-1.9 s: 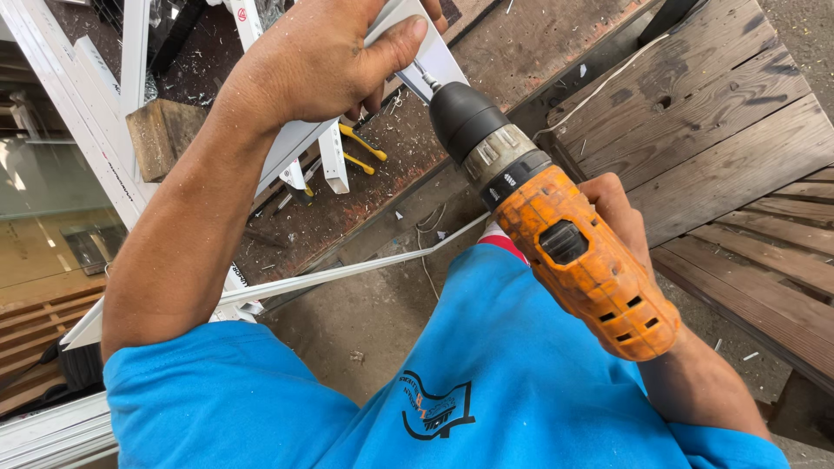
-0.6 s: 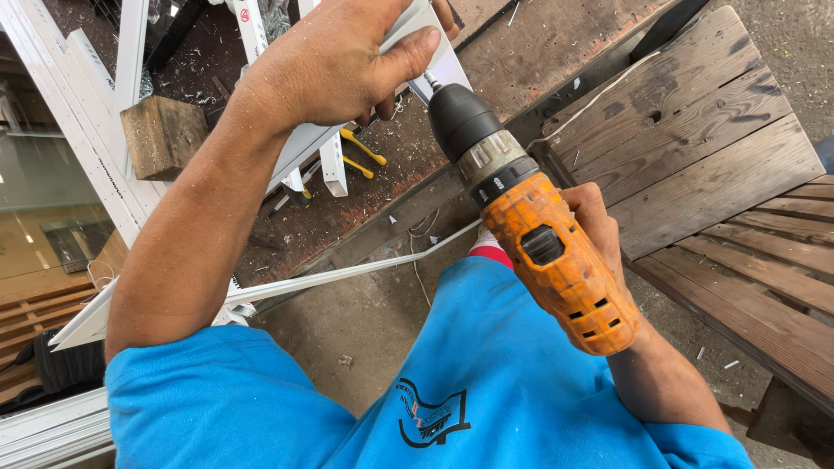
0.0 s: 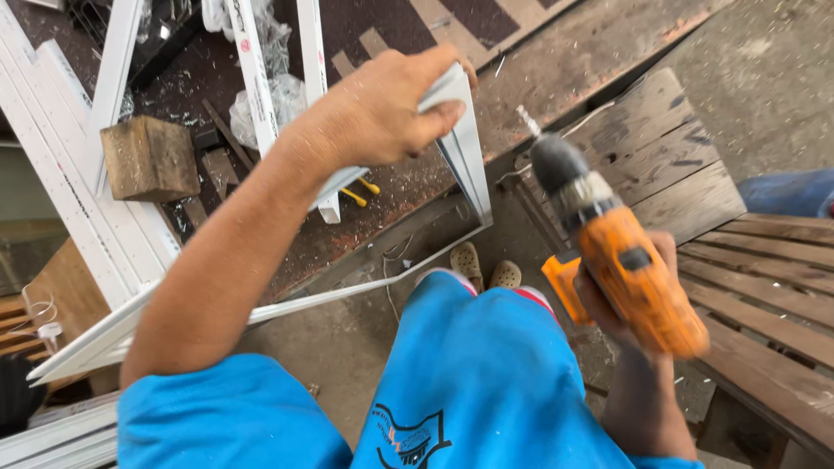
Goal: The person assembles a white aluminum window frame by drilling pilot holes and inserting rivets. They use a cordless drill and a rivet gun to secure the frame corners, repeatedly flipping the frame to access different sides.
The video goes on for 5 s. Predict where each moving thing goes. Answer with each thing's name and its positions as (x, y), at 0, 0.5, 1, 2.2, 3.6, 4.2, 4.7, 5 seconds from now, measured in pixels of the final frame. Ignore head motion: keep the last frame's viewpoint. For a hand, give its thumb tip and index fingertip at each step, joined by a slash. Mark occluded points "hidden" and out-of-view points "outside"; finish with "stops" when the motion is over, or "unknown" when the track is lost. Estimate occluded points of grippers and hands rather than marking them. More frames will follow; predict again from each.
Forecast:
orange cordless drill: (620, 254) (482, 72) (449, 52) (440, 52) stops
rivet gun with teal handles: hidden outside outside outside (541, 253) (518, 254) (496, 257) (507, 255)
white aluminum window frame: (332, 185) (204, 236) stops
white aluminum strip with printed logo: (255, 78) (255, 78) (249, 50) (277, 56) stops
left hand: (473, 108)/(472, 81) (413, 261)/(412, 253) (279, 111)/(254, 102) (269, 129)/(263, 121) (219, 107)/(223, 115) (280, 121)/(262, 123) (259, 121)/(262, 119) (226, 113)/(224, 117)
right hand: (575, 268)/(613, 239) (463, 102)/(448, 49) (467, 40)/(449, 6) outside (559, 257)/(554, 253) (534, 260)/(532, 254) (514, 261)/(512, 256) (521, 263)/(519, 255)

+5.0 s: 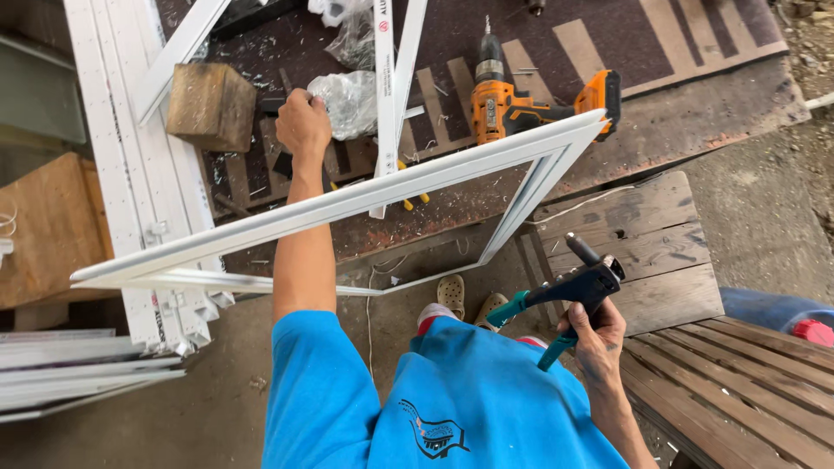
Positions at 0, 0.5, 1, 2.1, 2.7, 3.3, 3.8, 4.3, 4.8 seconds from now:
rivet gun with teal handles: (571, 294) (581, 303) (573, 308) (527, 307) (572, 297) (581, 259) (581, 255) (576, 250) (574, 249)
white aluminum window frame: (345, 203) (345, 203) (345, 203) (345, 203) (345, 203) (384, 193) (394, 193) (400, 195) (404, 205)
small white rivet: hidden hidden (429, 168) (495, 241) (567, 214) (570, 168) (569, 171) (563, 165) (559, 171)
left hand: (315, 97)/(310, 100) (441, 177)/(431, 169) (433, 175)/(442, 166) (525, 300)/(506, 231) (592, 244)/(608, 187) (576, 189)/(630, 126) (570, 194)/(620, 148) (573, 184)/(623, 148) (568, 177)/(623, 147)
right hand: (574, 305)/(570, 297) (587, 312)/(582, 306) (578, 323)/(572, 315) (512, 328)/(517, 313) (554, 326)/(550, 282) (568, 287)/(554, 253) (575, 285)/(554, 248) (551, 271)/(555, 241) (541, 258)/(549, 239)

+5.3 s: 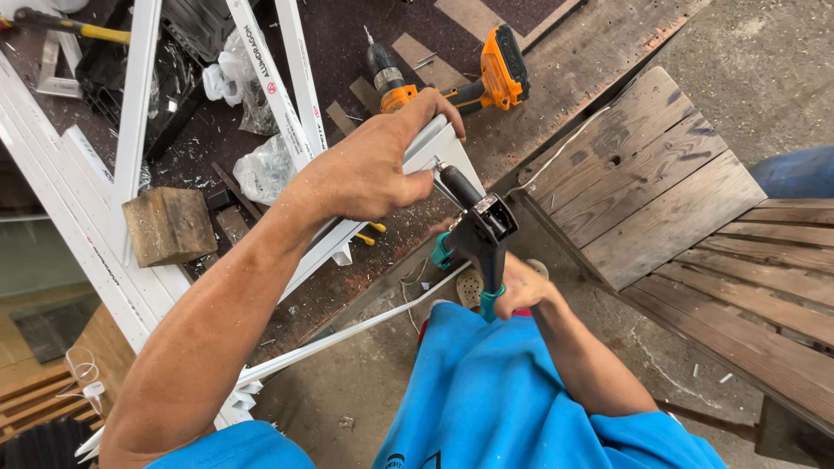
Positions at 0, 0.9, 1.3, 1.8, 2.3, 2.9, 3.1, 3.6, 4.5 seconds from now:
rivet gun with teal handles: (480, 237) (495, 232) (484, 239) (491, 239) (483, 239) (492, 237) (499, 233) (486, 239) (478, 241)
white aluminum window frame: (319, 250) (326, 247) (332, 250) (331, 252) (331, 253) (325, 249) (325, 251) (333, 255) (337, 250)
small white rivet: (437, 164) (445, 158) (446, 164) (448, 165) (447, 166) (449, 159) (450, 159) (452, 167) (455, 164)
right hand: (497, 316)/(448, 227) (494, 306)/(501, 277) (460, 302)/(452, 252) (469, 307)/(483, 303) (465, 307)/(450, 250) (484, 325)/(510, 267) (508, 319)/(525, 268) (451, 293)/(451, 252) (475, 316)/(460, 261)

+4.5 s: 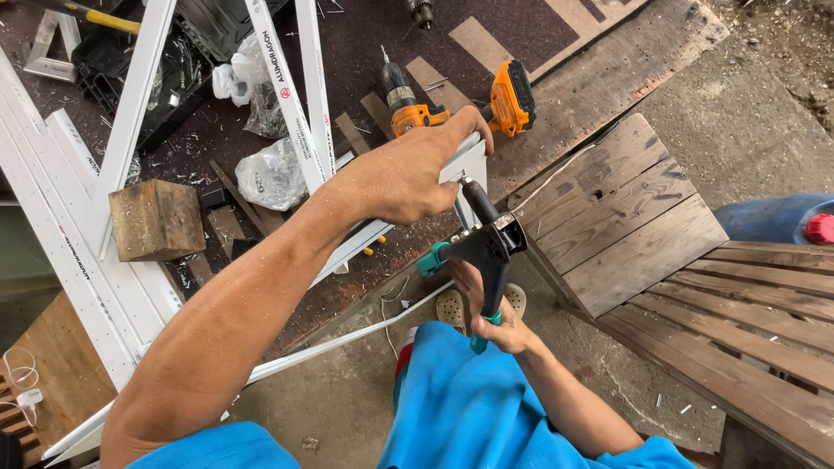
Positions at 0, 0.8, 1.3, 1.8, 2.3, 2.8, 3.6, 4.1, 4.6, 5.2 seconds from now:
rivet gun with teal handles: (482, 251) (455, 254) (445, 257) (470, 264) (490, 264) (475, 265) (483, 272) (489, 268) (531, 304) (520, 307)
white aluminum window frame: (344, 254) (343, 252) (354, 244) (348, 249) (249, 313) stops
left hand: (443, 190)/(480, 148) (439, 187)/(474, 143) (443, 183)/(481, 128) (446, 186)/(473, 133) (467, 327)/(459, 294) (474, 301)/(446, 265) (509, 356)/(451, 261) (493, 311)/(469, 269) (394, 233)/(388, 222) (425, 238)/(422, 222)
right hand: (478, 323)/(462, 270) (436, 340)/(428, 249) (449, 360)/(413, 248) (458, 319)/(439, 256) (454, 296)/(449, 255) (439, 284)/(448, 260) (471, 290)/(473, 256) (459, 269)/(469, 246) (543, 327)/(553, 308) (525, 320)/(541, 314)

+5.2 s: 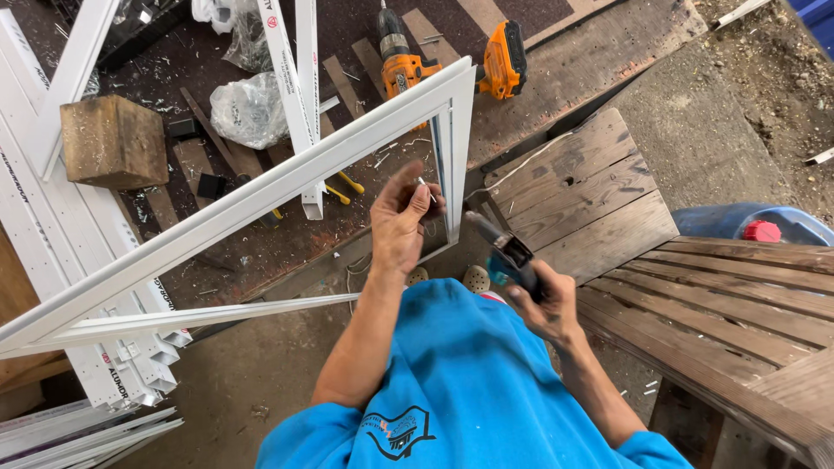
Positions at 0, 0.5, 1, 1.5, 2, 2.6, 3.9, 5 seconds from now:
orange cordless drill: (422, 72) (422, 72) (422, 72) (422, 72) (422, 72) (422, 72) (521, 62) (570, 271)
rivet gun with teal handles: (511, 261) (496, 263) (527, 255) (597, 190) (609, 35) (730, 59) stops
white aluminum window frame: (241, 206) (241, 206) (241, 206) (241, 206) (328, 185) (318, 185) (343, 172) (341, 172)
small white rivet: (424, 186) (442, 207) (465, 202) (573, 107) outside hidden hidden hidden
left hand: (424, 188)/(423, 173) (434, 203)/(437, 191) (497, 230)/(467, 187) (537, 191)/(514, 133) (460, 151)/(493, 53) (475, 115)/(491, 78) (507, 60)/(500, 96) (508, 80)/(509, 98)
right hand: (508, 285)/(523, 282) (494, 282)/(502, 275) (513, 277)/(516, 271) (577, 202)/(574, 181) (538, 29)/outside (449, 148)/(466, 107) (501, 84)/(505, 41) (510, 306)/(549, 276)

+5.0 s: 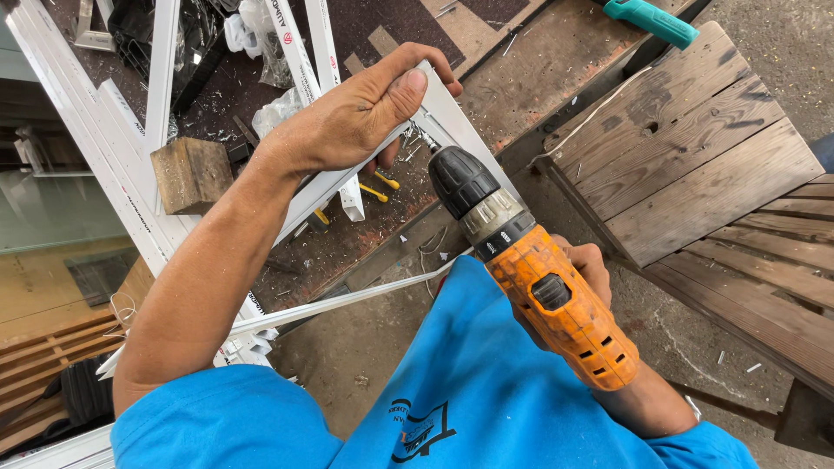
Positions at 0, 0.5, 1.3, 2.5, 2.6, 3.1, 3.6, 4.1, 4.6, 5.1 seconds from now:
orange cordless drill: (537, 274) (531, 280) (516, 284) (591, 326) (611, 252) (469, 23) (460, 30) stops
rivet gun with teal handles: (645, 18) (645, 18) (645, 18) (645, 18) (645, 18) (645, 18) outside (594, 118) (452, 189) (423, 187)
white aluminum window frame: (310, 198) (314, 196) (316, 201) (316, 199) (317, 205) (323, 193) (338, 191) (326, 188) (332, 186) (332, 185)
small white rivet: hidden hidden hidden hidden hidden outside outside outside (319, 89) (290, 101)
left hand: (424, 81)/(453, 88) (427, 77)/(455, 86) (431, 90)/(453, 97) (429, 82)/(450, 95) (431, 82)/(449, 94) (427, 60)/(451, 83) (433, 59)/(457, 83) (416, 43)/(449, 60) (426, 44)/(454, 57) (426, 49)/(452, 52)
right hand: (510, 302)/(551, 268) (501, 304)/(543, 267) (505, 305)/(533, 262) (547, 317)/(561, 274) (560, 271)/(577, 222) (470, 71)/(462, 16) (583, 19)/outside (609, 202)/(581, 169) (503, 249)/(468, 213) (485, 242)/(468, 191)

